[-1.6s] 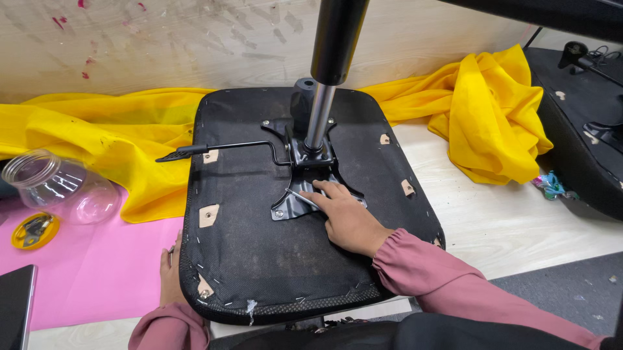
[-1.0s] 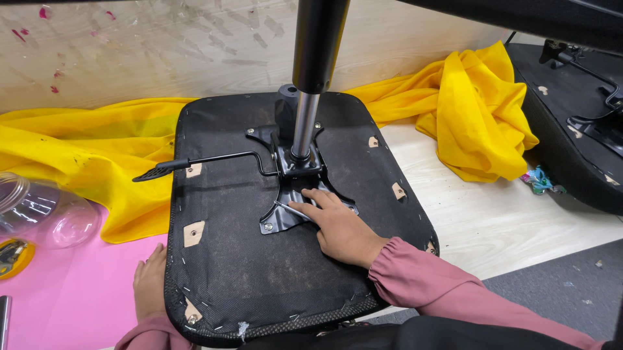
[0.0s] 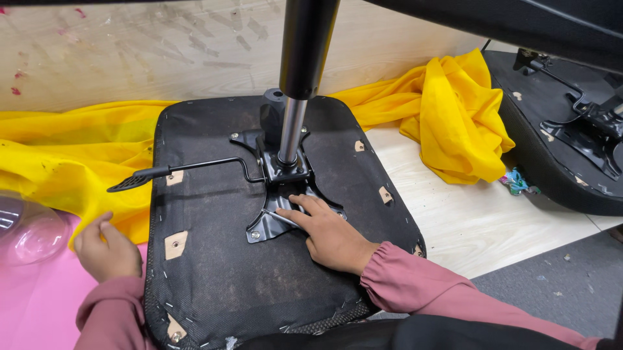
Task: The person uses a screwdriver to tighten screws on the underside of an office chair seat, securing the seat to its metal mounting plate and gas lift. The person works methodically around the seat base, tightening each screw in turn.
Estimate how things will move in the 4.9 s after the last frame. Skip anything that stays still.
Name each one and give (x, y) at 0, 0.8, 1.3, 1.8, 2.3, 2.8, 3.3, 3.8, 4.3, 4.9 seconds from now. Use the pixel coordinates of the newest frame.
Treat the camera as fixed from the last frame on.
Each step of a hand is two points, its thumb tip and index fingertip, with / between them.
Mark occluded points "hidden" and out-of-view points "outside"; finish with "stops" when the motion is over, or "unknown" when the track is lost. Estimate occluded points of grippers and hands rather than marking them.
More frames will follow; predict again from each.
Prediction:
black-handled screwdriver: (295, 226) (299, 226) (307, 228) (331, 217) (331, 188) (339, 156) (329, 164) (326, 169) (327, 170) (331, 165)
left hand: (108, 222)/(111, 217) (281, 222)/(254, 190) (288, 222)/(288, 201) (285, 219)/(290, 197) (285, 213)/(284, 202) (287, 212)/(279, 205) (288, 212)/(277, 210) (285, 210)/(278, 207) (285, 209)/(279, 207) (281, 224)/(266, 203)
right hand: (312, 237)/(278, 210) (315, 237)/(282, 209) (315, 237)/(291, 207) (329, 221)/(339, 206) (339, 170)/(351, 174) (352, 151)/(366, 114) (345, 154)/(356, 115) (336, 161)/(342, 117) (336, 167)/(339, 122) (346, 159)/(354, 118)

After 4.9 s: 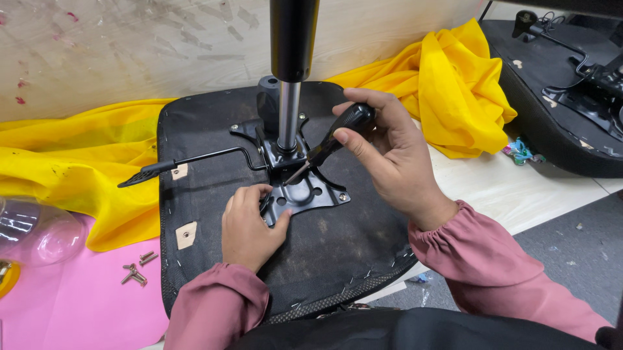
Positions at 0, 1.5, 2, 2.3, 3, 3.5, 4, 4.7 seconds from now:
black-handled screwdriver: (328, 145) (360, 156) (365, 159) (362, 166) (369, 158) stops
left hand: (283, 210)/(268, 191) (263, 195)/(256, 182) (339, 189)/(337, 177) (334, 191)/(342, 175) (340, 203)/(340, 173) (337, 204)/(342, 170) (337, 202)/(344, 179) (346, 199)/(344, 196)
right hand: (342, 137)/(348, 96) (361, 134)/(369, 101) (362, 144)/(368, 115) (359, 149)/(363, 118) (368, 142)/(374, 115) stops

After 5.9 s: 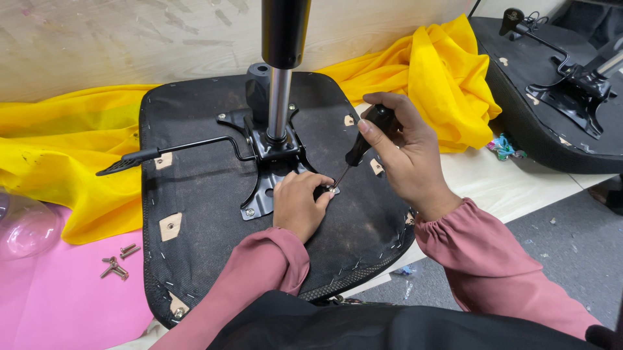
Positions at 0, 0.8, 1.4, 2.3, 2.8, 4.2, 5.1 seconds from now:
left hand: (332, 194)/(330, 185) (331, 193)/(331, 186) (327, 192)/(330, 186) (341, 162)/(344, 148) (373, 136)/(375, 126) (366, 144)/(366, 124) (338, 190)/(337, 184)
right hand: (363, 128)/(367, 105) (360, 127)/(364, 103) (369, 121)/(375, 94) (369, 122)/(372, 99) (370, 123)/(372, 98) (368, 133)/(365, 96) (372, 117)/(375, 96)

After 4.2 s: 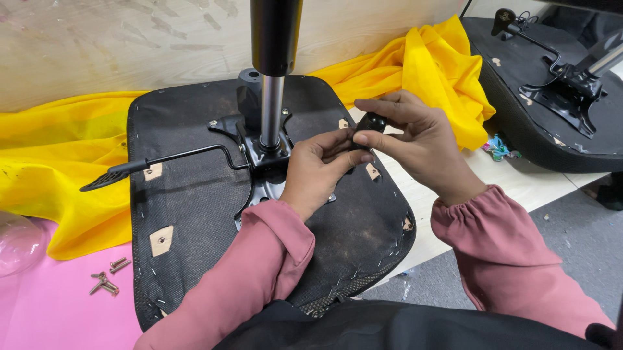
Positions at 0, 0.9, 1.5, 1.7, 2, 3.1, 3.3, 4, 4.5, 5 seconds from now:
left hand: (361, 151)/(360, 130) (334, 197)/(333, 191) stops
right hand: (363, 140)/(358, 102) (366, 123)/(368, 101) (372, 135)/(361, 101) (373, 131)/(359, 95) (369, 122)/(362, 108) (362, 116)/(369, 121) (364, 120)/(386, 122) (368, 132)/(367, 110) (359, 126)/(351, 112) (371, 122)/(357, 107)

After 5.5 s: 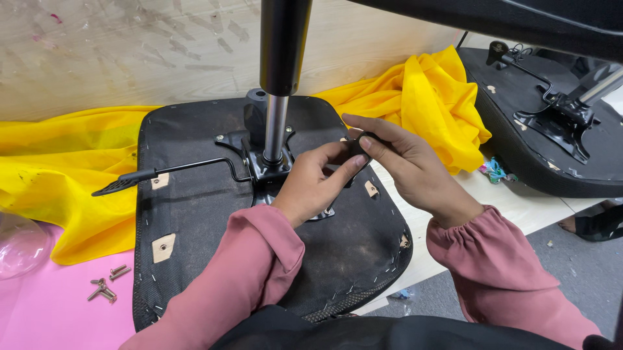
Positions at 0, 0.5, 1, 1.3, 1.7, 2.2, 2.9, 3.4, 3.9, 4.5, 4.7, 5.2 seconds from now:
black-handled screwdriver: (350, 169) (350, 169) (354, 164) (357, 163) (357, 163) (357, 174) (364, 171) (361, 174) (360, 181) (358, 186) (359, 180) (362, 170)
left hand: (361, 162)/(360, 158) (360, 168)/(361, 161) (369, 170)/(371, 163) (370, 168)/(369, 163) (370, 169)/(368, 159) (365, 185)/(366, 162) (355, 184)/(359, 166) (327, 195)/(342, 179) (323, 223)/(330, 213) (333, 210)/(337, 199) (335, 196)/(337, 182) (362, 180)/(360, 158)
right hand: (364, 145)/(346, 122) (356, 138)/(347, 129) (366, 137)/(359, 134) (368, 135)/(360, 131) (370, 132)/(359, 131) (384, 131)/(367, 135) (383, 129)/(363, 130) (384, 126)/(365, 128) (384, 135)/(368, 136) (373, 145)/(366, 141) (372, 140)/(380, 129) (373, 143)/(380, 130)

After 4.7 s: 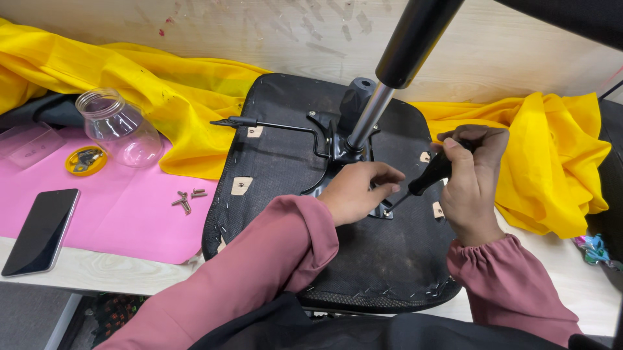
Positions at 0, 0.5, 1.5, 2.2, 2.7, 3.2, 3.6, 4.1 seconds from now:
black-handled screwdriver: (425, 179) (432, 172) (418, 167) (423, 167) (427, 166) (432, 169) (430, 167) (424, 171)
left hand: (395, 188)/(401, 177) (428, 182)/(433, 161) (422, 180)/(428, 162) (426, 181)/(428, 172) (432, 180)/(432, 168) (434, 183)/(431, 173) (434, 182)/(433, 172) (396, 161)/(385, 141)
right hand: (454, 144)/(466, 136) (454, 147)/(465, 137) (433, 155)/(436, 137) (442, 156)/(444, 138) (450, 152)/(453, 134) (449, 151)/(455, 139) (447, 148)/(455, 136) (430, 150)/(451, 128)

